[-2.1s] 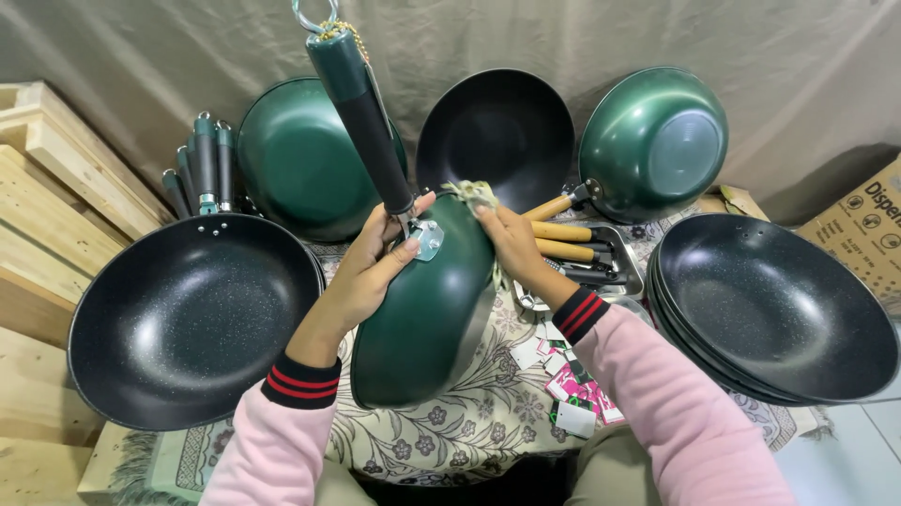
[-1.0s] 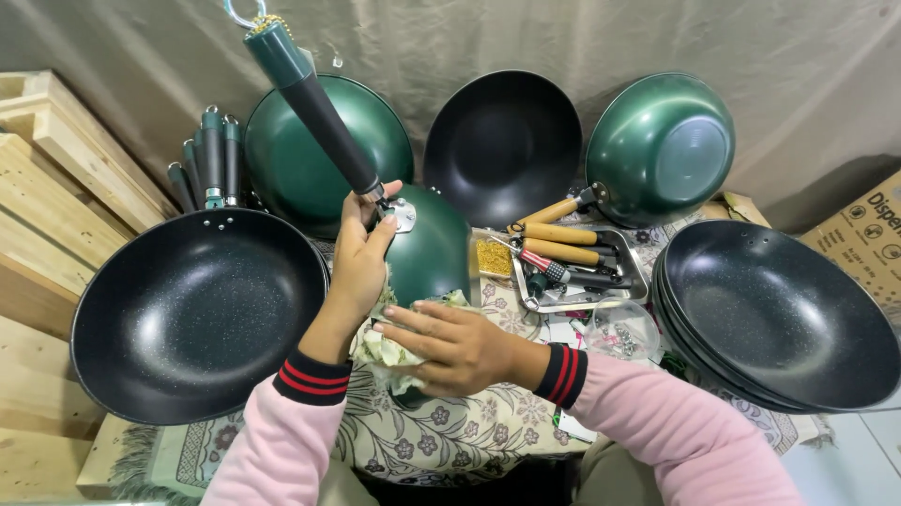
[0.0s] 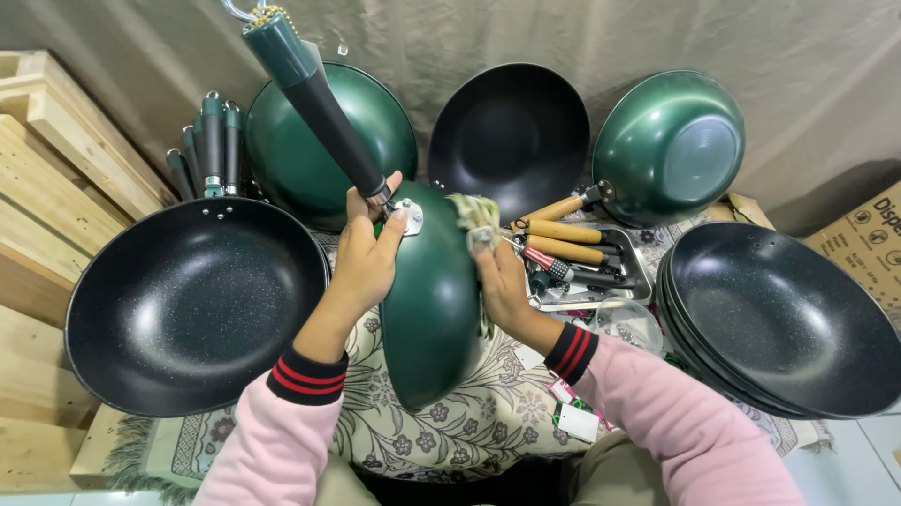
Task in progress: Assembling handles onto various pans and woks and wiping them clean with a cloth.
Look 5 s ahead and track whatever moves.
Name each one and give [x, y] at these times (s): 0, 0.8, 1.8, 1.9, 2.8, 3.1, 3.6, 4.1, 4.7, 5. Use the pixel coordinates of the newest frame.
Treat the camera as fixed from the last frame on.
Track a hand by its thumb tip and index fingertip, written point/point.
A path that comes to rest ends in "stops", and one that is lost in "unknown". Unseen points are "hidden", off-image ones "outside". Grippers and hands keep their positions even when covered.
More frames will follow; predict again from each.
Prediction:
green wok with long black handle: [428, 295] [427, 299] [461, 286] [457, 286] [443, 256] [386, 211] [188, 295] [191, 309] [213, 308] [213, 308]
pale green patterned cloth: [479, 225] [491, 316] hidden hidden [491, 328] stops
left hand: [401, 213]/[393, 180] [399, 232]/[404, 208] [446, 244]/[426, 202] [446, 251]/[425, 203] [338, 229]/[339, 222] [241, 176]/[244, 170] [29, 273]/[32, 267] [83, 277]/[64, 288] [391, 229]/[386, 211] [572, 282]/[569, 271]
right hand: [474, 241]/[465, 243] [470, 266]/[471, 283] [469, 315]/[473, 221] [473, 354]/[478, 222] [532, 309]/[530, 239] [509, 255]/[512, 213] [329, 276]/[319, 236] [306, 280]/[312, 247] [525, 265]/[526, 250] [747, 244]/[750, 237]

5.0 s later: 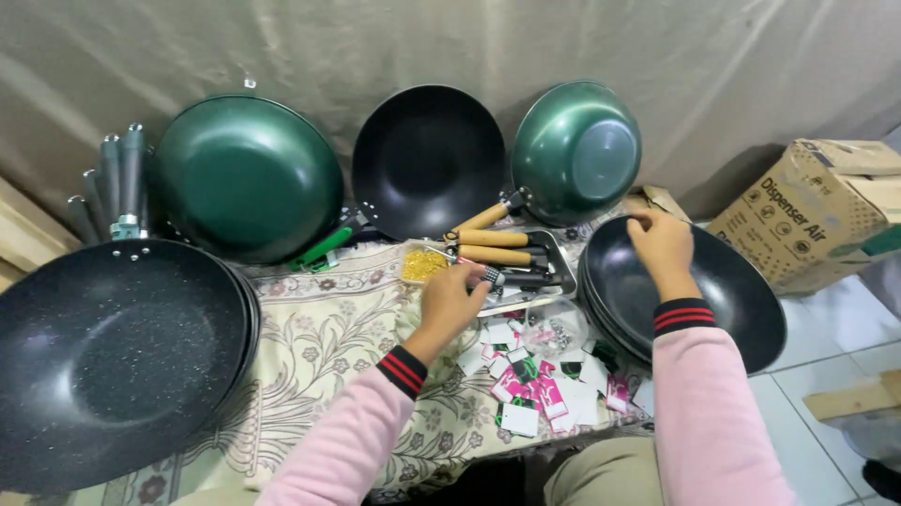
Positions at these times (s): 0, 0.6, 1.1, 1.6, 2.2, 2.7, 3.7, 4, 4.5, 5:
green wok without handle, speckled inside: [697, 292] [658, 291] [678, 253] [460, 314] [373, 383] [355, 393] [350, 384] stops
metal handle bracket: hidden hidden hidden hidden hidden hidden hidden hidden [474, 276] [420, 318]
left hand: [487, 286]/[483, 276] [594, 292]/[565, 301] [576, 274]/[565, 286] [349, 283]/[334, 292] [292, 317]/[300, 302] [306, 329]/[304, 296] [466, 314]/[464, 308] [472, 318]/[465, 307] [465, 306]/[445, 274] [410, 334]/[410, 331]
right hand: [634, 223]/[636, 217] [740, 296]/[751, 290] [774, 240]/[790, 237] [562, 271]/[576, 280] [471, 381]/[488, 392] [467, 405]/[483, 397] [482, 314]/[500, 302] [484, 305]/[501, 307] [485, 269]/[495, 255] [428, 302]/[429, 280]

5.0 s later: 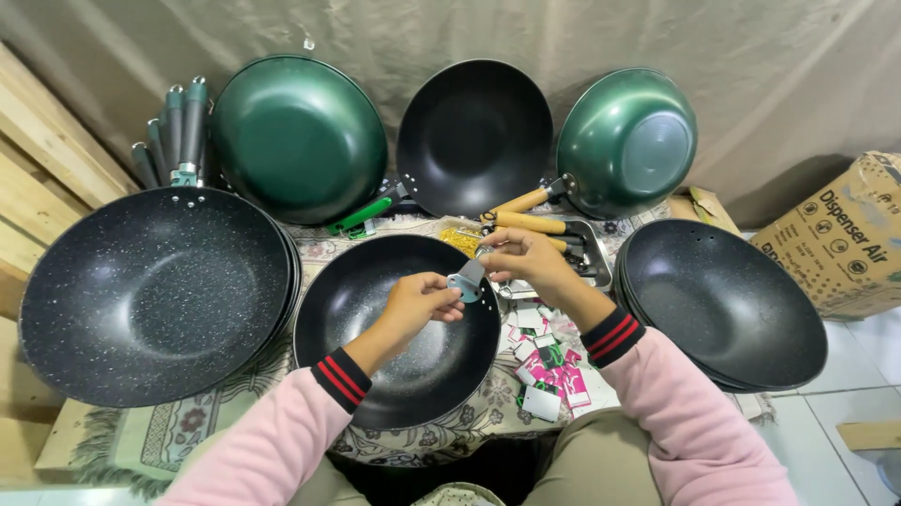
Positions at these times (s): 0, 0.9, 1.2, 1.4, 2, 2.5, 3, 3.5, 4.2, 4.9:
green wok without handle, speckled inside: [394, 330] [396, 329] [392, 312] [435, 322] [426, 307] [403, 307] [396, 322] stops
metal handle bracket: [469, 277] [461, 285] [476, 247] [497, 218] [468, 211] [447, 251] [417, 280] [412, 284] stops
left hand: [457, 291]/[456, 289] [484, 383]/[480, 347] [464, 350]/[457, 350] [423, 315]/[435, 309] [411, 283]/[404, 296] [374, 267]/[373, 291] [383, 275]/[383, 296] [383, 276]/[381, 297] [385, 279]/[383, 303] [384, 280]/[384, 305]
right hand: [481, 263]/[483, 243] [472, 289]/[462, 284] [476, 249]/[473, 247] [495, 218]/[493, 218] [467, 207]/[463, 212] [446, 244]/[443, 239] [414, 271]/[414, 270] [408, 279]/[409, 279] [404, 284]/[407, 277] [405, 288]/[409, 278]

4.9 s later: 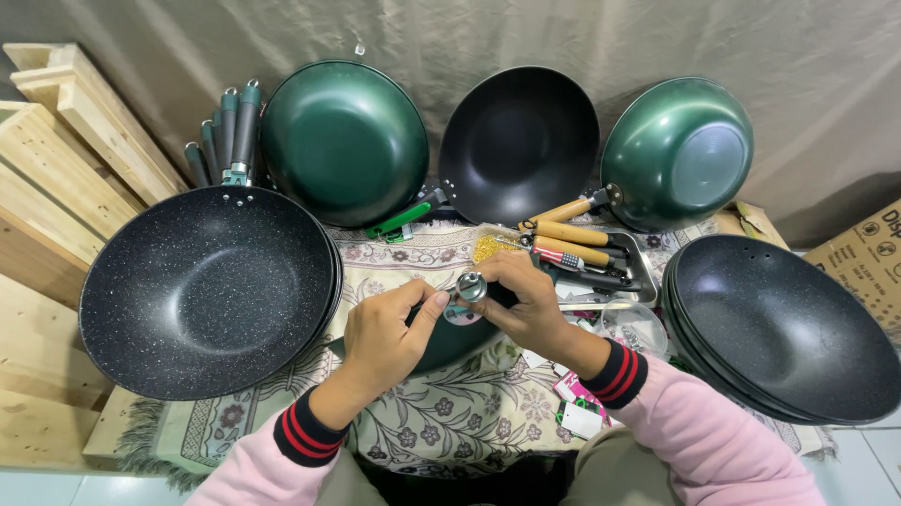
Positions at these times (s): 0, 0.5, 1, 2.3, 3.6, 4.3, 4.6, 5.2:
green wok without handle, speckled inside: [445, 335] [443, 331] [440, 324] [433, 306] [445, 293] [442, 292] stops
metal handle bracket: [466, 297] [468, 297] [460, 293] [466, 303] [442, 279] [446, 284] [447, 283] [456, 292]
left hand: [439, 289]/[436, 314] [457, 313]/[438, 311] [447, 308]/[430, 305] [461, 310]/[440, 324] [440, 288]/[427, 300] [445, 296]/[424, 288] [446, 295]/[422, 285] [453, 302]/[438, 312]
right hand: [459, 298]/[464, 287] [458, 300]/[462, 286] [475, 310]/[475, 273] [473, 312]/[479, 282] [611, 339]/[613, 338] [606, 329]/[611, 326] [618, 337]/[631, 326] [504, 239]/[502, 231]

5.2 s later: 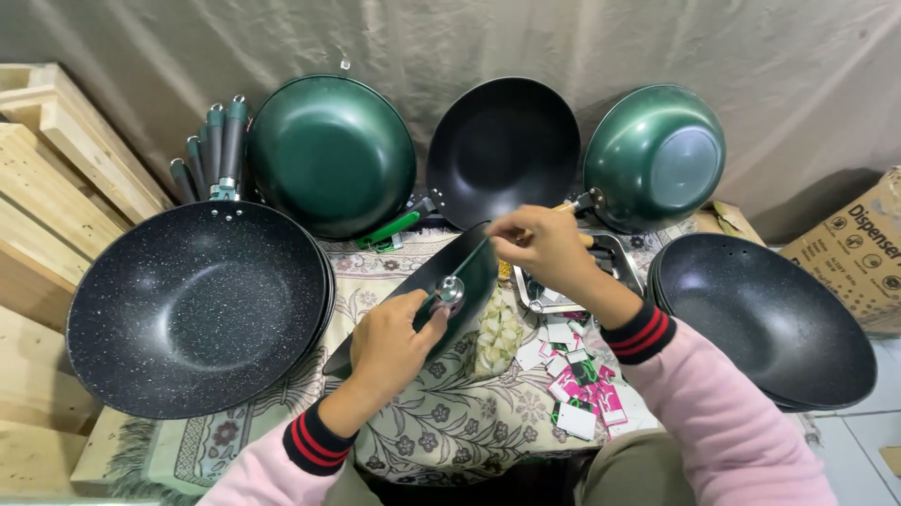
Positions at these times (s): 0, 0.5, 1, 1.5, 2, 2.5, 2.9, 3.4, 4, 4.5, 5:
green wok without handle, speckled inside: [429, 298] [407, 305] [406, 306] [407, 305] [405, 306] [411, 302] [420, 304] [421, 302] [433, 288] [438, 286] [440, 286]
metal handle bracket: [449, 294] [463, 304] [462, 304] [464, 304] [462, 302] [464, 301] [465, 316] [462, 314] [444, 297] stops
left hand: [447, 303]/[432, 315] [455, 314]/[435, 335] [453, 315]/[437, 335] [448, 317]/[438, 336] [451, 314]/[438, 333] [452, 312]/[437, 336] [453, 328]/[438, 356] [453, 322]/[444, 347] [447, 299]/[432, 341] [447, 299]/[430, 344] [449, 297]/[438, 342]
right hand: [494, 241]/[492, 233] [455, 298]/[445, 307] [458, 300]/[451, 308] [459, 297]/[453, 310] [449, 293]/[463, 300] [476, 295]/[461, 300] [475, 306]/[457, 313] [474, 304]/[458, 296] [582, 246]/[568, 253] [621, 331]/[630, 334] [616, 326]/[621, 325]

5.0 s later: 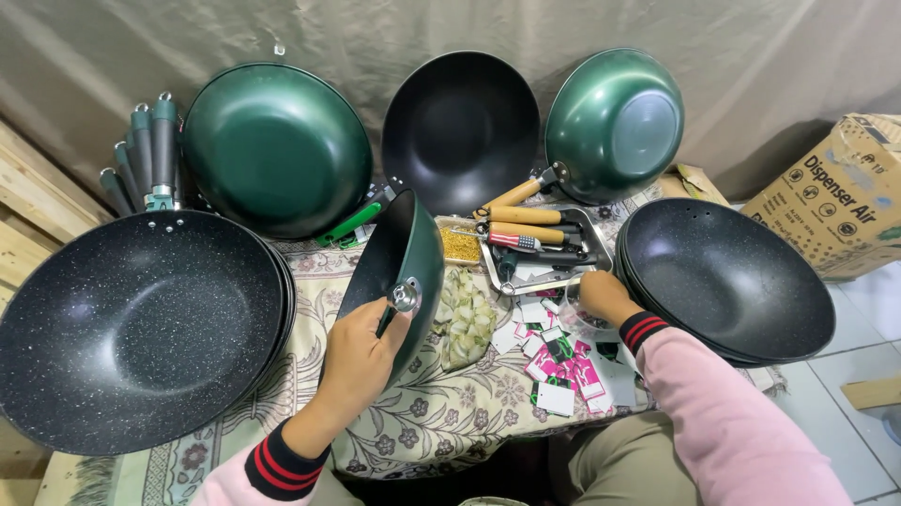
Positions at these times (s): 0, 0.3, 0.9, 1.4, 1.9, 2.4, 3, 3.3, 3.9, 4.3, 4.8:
green wok without handle, speckled inside: [394, 284] [393, 284] [389, 283] [386, 285] [386, 285] [384, 287] [373, 287] stops
right hand: [586, 296]/[591, 295] [586, 295]/[587, 298] [590, 296]/[591, 301] [583, 301]/[585, 300] [578, 305]/[581, 303] [574, 264]/[578, 259] [420, 310]/[410, 300] [417, 307]/[402, 303] [412, 305]/[410, 303] [412, 305]/[413, 301] [416, 312]/[407, 295]

